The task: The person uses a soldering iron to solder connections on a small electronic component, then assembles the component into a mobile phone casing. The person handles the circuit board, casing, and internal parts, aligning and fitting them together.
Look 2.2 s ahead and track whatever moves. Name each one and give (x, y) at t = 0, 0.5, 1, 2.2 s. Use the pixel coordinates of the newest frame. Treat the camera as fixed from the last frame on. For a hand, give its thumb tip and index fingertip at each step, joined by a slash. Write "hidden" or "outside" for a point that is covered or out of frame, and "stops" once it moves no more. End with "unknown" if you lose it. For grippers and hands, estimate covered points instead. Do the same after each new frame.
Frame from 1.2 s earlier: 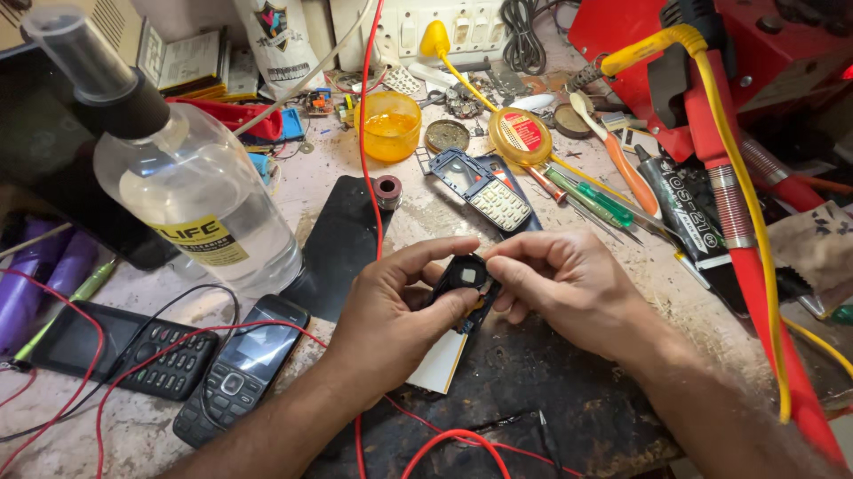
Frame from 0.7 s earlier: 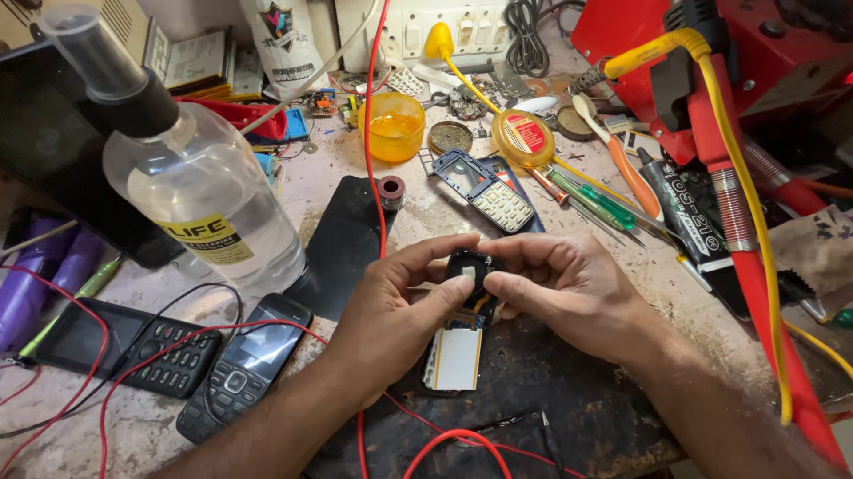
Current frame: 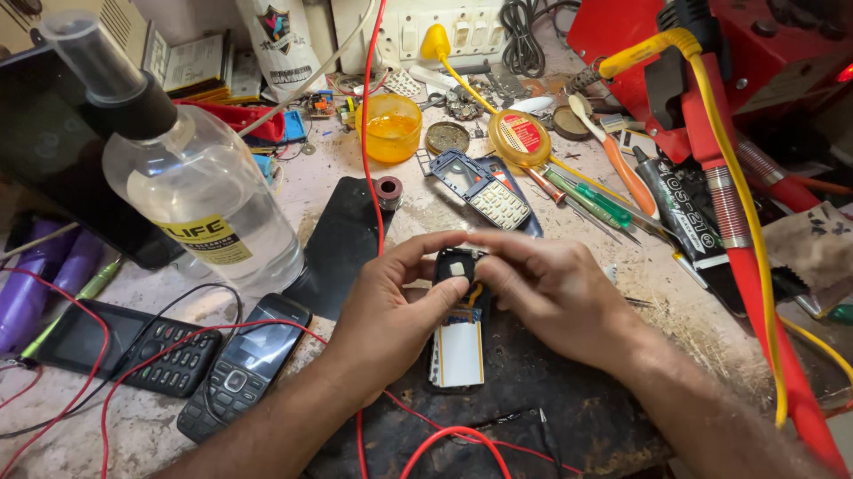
black phone casing with circuit board and screen: (458, 317) (449, 304) (442, 300) (470, 314)
left hand: (462, 288)/(468, 239) (430, 254)/(443, 226) (423, 254)/(434, 224) (446, 280)/(466, 232)
right hand: (486, 267)/(471, 233) (465, 328)/(469, 249) (464, 372)/(447, 306) (489, 259)/(492, 248)

